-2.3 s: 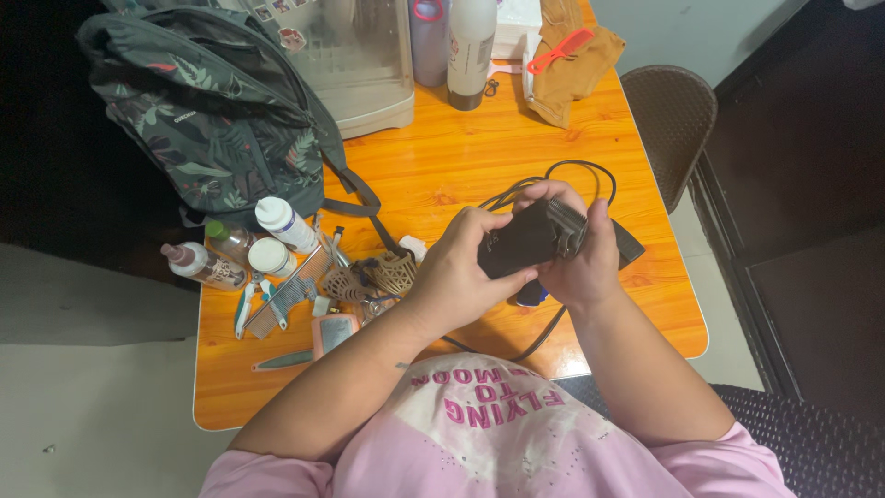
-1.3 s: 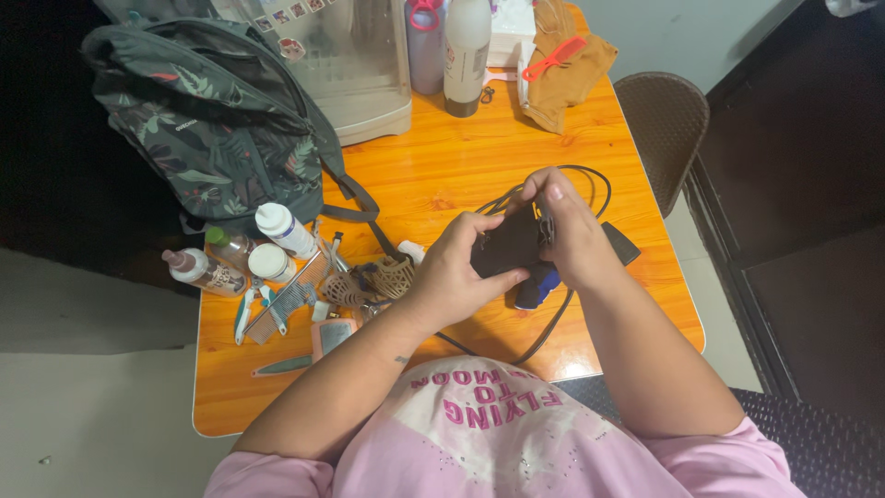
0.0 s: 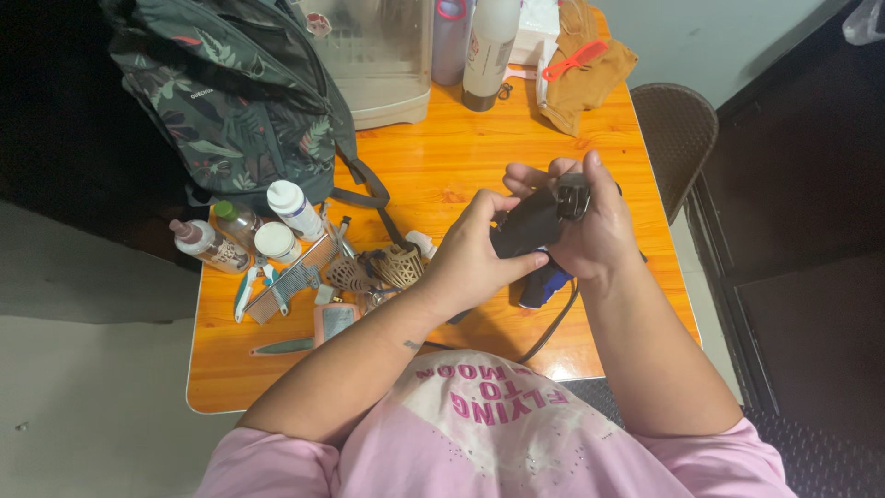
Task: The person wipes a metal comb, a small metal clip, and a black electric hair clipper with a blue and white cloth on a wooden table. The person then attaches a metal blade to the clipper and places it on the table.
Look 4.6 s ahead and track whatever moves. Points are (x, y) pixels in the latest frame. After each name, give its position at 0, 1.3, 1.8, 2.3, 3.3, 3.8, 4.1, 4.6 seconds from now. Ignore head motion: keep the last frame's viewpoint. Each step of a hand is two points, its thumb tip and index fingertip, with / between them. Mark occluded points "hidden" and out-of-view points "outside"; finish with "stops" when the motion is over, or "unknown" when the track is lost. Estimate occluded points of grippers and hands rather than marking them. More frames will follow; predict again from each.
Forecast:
black electric hair clipper: (514, 235) (504, 234) (499, 235) (498, 239) (495, 251) (479, 267) stops
metal clipper blade: (574, 196) (557, 203) (542, 216) (536, 216) (530, 211) (529, 198) (527, 197) (538, 198)
left hand: (543, 263)/(514, 207) (530, 261)/(509, 209) (524, 256)/(508, 207) (519, 257)/(504, 208) (522, 258)/(513, 212) (494, 229)/(509, 219) (491, 230)/(509, 226) (492, 231)/(508, 228)
right hand: (600, 152)/(558, 169) (558, 199)/(538, 173) (551, 186)/(518, 185) (532, 182)/(514, 204) (536, 174)/(510, 180) (537, 180)/(534, 177) (530, 188)/(523, 186) (547, 180)/(542, 180)

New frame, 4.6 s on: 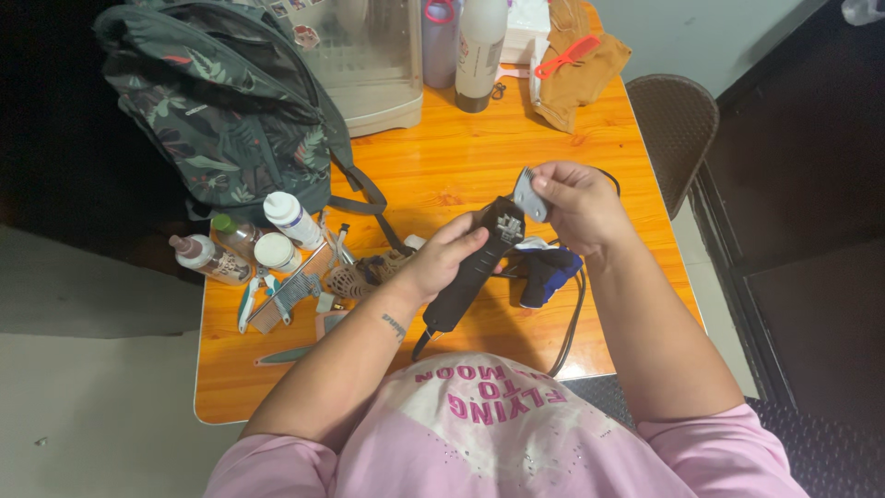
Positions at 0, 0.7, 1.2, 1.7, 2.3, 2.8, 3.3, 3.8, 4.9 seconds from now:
black electric hair clipper: (470, 270) (473, 262) (465, 266) (470, 247) (471, 239) (486, 236) (500, 233) (496, 240) (226, 267)
metal clipper blade: (530, 195) (501, 199) (499, 209) (507, 223) (501, 210) (512, 210) (538, 214) (561, 212) (379, 240)
left hand: (485, 230)/(502, 226) (478, 212)/(496, 211) (494, 226)/(490, 205) (512, 250)/(486, 215) (512, 237)/(480, 200) (494, 256)/(486, 188) (498, 261)/(514, 193) (519, 265)/(510, 195) (205, 246)/(171, 226)
right hand: (538, 177)/(533, 178) (505, 187)/(497, 186) (504, 198)/(498, 189) (516, 202)/(487, 200) (509, 205)/(502, 188) (517, 233)/(512, 179) (545, 247)/(541, 173) (583, 230)/(556, 168) (384, 254)/(373, 235)

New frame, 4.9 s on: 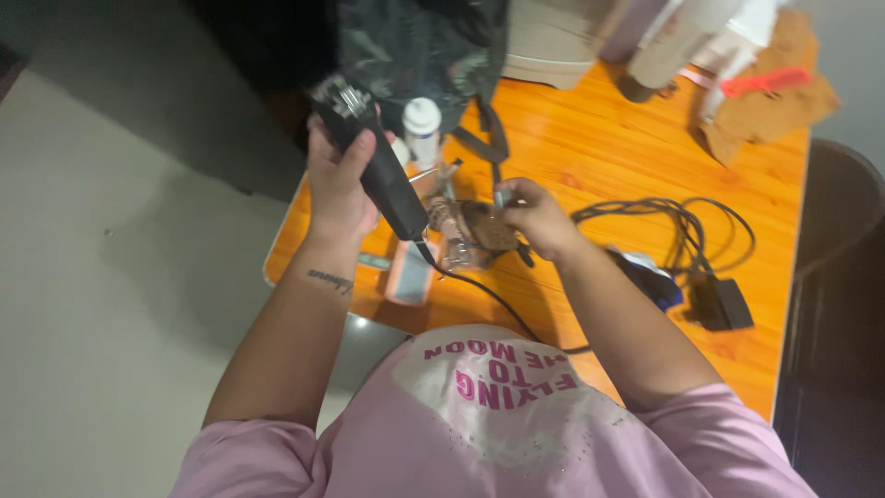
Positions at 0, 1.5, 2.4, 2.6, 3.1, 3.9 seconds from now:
black electric hair clipper: (376, 163) (460, 169) (619, 166) (645, 154) (608, 120) (555, 101)
blue and white cloth: (647, 279) (665, 288) (682, 276) (648, 271) (698, 331) (751, 313)
left hand: (372, 136)/(345, 102) (467, 143)/(446, 122) (639, 147)/(605, 123) (679, 135)/(641, 90) (629, 135)/(635, 90) (560, 86)/(575, 60)
right hand: (500, 214)/(495, 190) (602, 264)/(616, 235) (667, 265)/(654, 238) (617, 252)/(628, 238) (671, 318)/(670, 305) (729, 304)/(735, 293)

